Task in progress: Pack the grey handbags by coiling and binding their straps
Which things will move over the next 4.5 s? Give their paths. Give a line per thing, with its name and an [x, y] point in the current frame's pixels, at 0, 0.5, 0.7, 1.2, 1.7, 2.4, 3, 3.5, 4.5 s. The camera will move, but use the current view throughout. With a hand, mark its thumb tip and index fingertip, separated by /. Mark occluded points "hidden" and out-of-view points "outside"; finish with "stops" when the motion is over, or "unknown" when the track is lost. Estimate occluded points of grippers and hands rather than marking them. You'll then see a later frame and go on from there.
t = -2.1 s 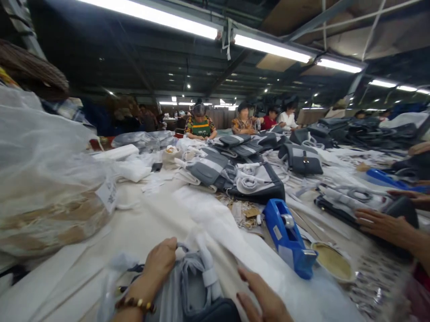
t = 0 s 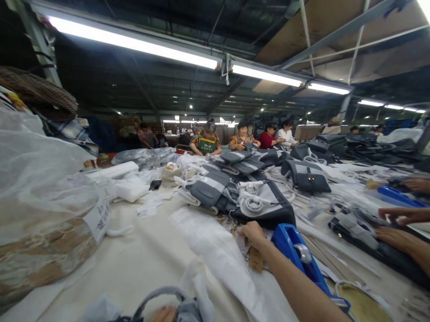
brown and white hang tag with string: [243, 240] [259, 221] [267, 215] [291, 247] outside hidden hidden hidden hidden
right hand: [238, 223]/[239, 223] [251, 205]/[245, 209] [258, 200]/[255, 203] [281, 230]/[277, 224] outside outside unknown

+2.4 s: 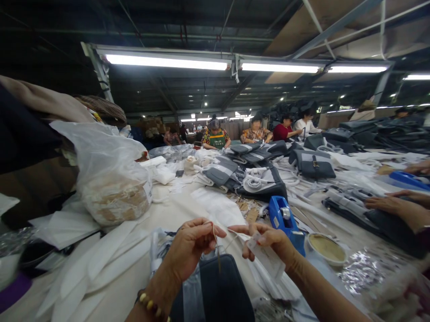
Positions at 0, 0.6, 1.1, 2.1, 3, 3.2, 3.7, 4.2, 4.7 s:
brown and white hang tag with string: [265, 256] [250, 265] [247, 288] [224, 280] [231, 246] hidden hidden hidden hidden
left hand: [216, 225]/[219, 233] [220, 240]/[217, 238] [218, 245]/[215, 255] [219, 228]/[216, 238] [197, 229]/[197, 235] [194, 222]/[189, 224] unknown
right hand: [261, 245]/[257, 240] [254, 269]/[260, 271] [250, 299]/[257, 292] [233, 289]/[230, 290] [205, 223]/[211, 236] [202, 206]/[204, 211] [197, 223]/[197, 225] [201, 218]/[200, 219] [194, 217]/[194, 217]

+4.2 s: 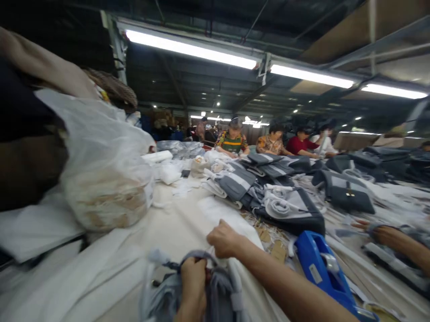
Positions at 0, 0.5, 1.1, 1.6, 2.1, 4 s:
grey handbag with coiled straps: [205, 304] [205, 304] [205, 304] [205, 304] [205, 304] outside
brown and white hang tag with string: hidden hidden [213, 276] [205, 279] [200, 283] [197, 320]
right hand: [213, 252]/[210, 250] [205, 252]/[204, 250] [201, 274]/[204, 279] [200, 271]/[198, 279] [208, 260]/[209, 267] outside

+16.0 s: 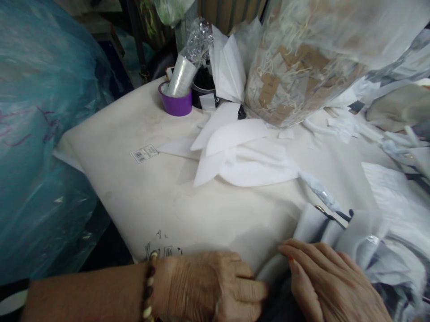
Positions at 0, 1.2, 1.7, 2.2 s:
grey handbag with coiled straps: [349, 300] outside outside outside
white foam padding piece: [286, 255] [287, 221] [273, 207] [273, 207]
left hand: outside [282, 285]/[283, 294] unknown
right hand: [296, 261]/[278, 257] [291, 256]/[284, 268] [270, 249]/[275, 256] outside

